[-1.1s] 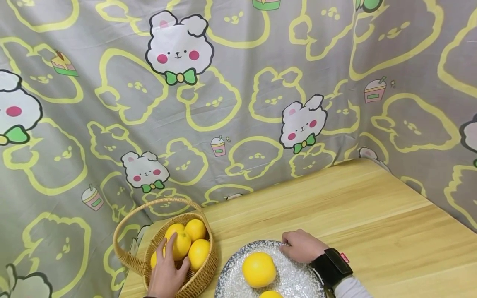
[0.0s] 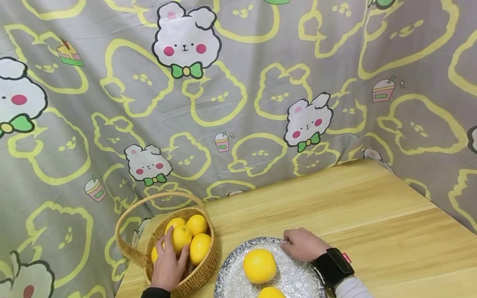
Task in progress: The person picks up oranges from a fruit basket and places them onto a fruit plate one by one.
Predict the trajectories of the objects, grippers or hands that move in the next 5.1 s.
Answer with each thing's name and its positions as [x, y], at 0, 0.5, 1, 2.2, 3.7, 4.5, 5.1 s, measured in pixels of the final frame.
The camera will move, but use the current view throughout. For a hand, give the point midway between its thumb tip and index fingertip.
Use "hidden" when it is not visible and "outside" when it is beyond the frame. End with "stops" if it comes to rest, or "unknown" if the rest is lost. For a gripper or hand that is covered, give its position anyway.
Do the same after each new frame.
orange: [180, 238] [178, 241] [178, 245] [179, 249] stops
left hand: [183, 237] [180, 237] [183, 241] [187, 242] stops

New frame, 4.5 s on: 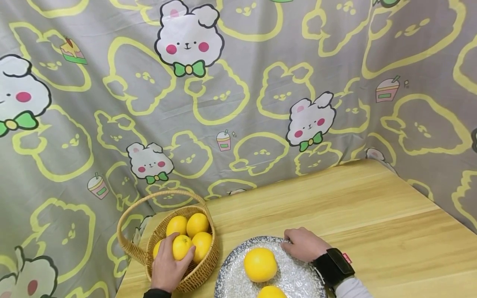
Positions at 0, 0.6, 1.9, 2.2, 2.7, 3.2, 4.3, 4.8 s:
orange: [181, 248] [181, 249] [201, 263] [214, 269] [230, 274] [234, 273] [244, 273] [248, 273]
left hand: [191, 242] [190, 243] [216, 258] [231, 267] [247, 273] [250, 271] [256, 273] [256, 273]

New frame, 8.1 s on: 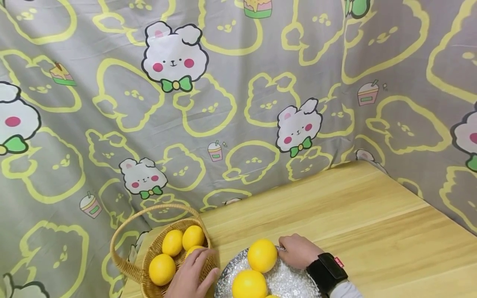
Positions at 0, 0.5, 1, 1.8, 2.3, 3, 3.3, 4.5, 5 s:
left hand: [223, 260] [210, 252] [210, 253] [208, 251] [207, 250] [207, 252] [207, 252] [203, 249] [198, 245]

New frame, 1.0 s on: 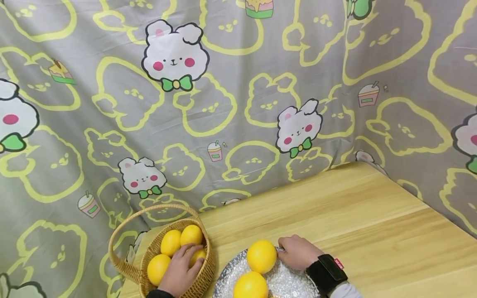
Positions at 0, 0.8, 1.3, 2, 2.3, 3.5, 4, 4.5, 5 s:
orange: [196, 259] [193, 259] [193, 259] [193, 259] [192, 259] [189, 258] [186, 255] [185, 250] [184, 249]
left hand: [209, 253] [207, 251] [206, 251] [206, 252] [206, 252] [202, 249] [197, 246] stops

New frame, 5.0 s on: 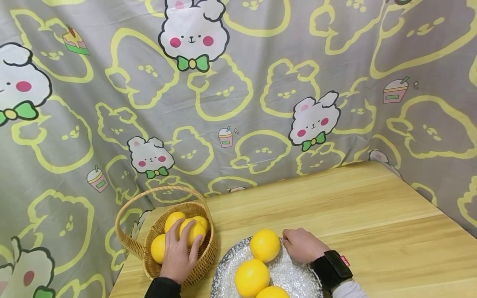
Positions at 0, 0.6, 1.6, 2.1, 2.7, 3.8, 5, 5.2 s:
orange: [192, 233] [193, 233] [208, 248] [222, 262] [227, 266] [240, 272] [244, 266] [244, 266]
left hand: [201, 231] [201, 231] [218, 254] [236, 265] [240, 269] [254, 274] [259, 261] [259, 261]

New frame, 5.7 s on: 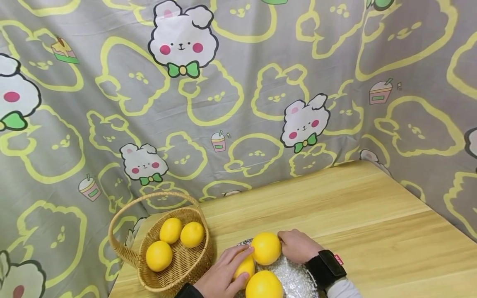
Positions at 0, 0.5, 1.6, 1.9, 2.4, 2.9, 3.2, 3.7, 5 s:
left hand: [256, 261] [255, 259] [231, 251] [218, 247] [208, 246] [205, 239] [204, 240] [204, 237] [205, 229]

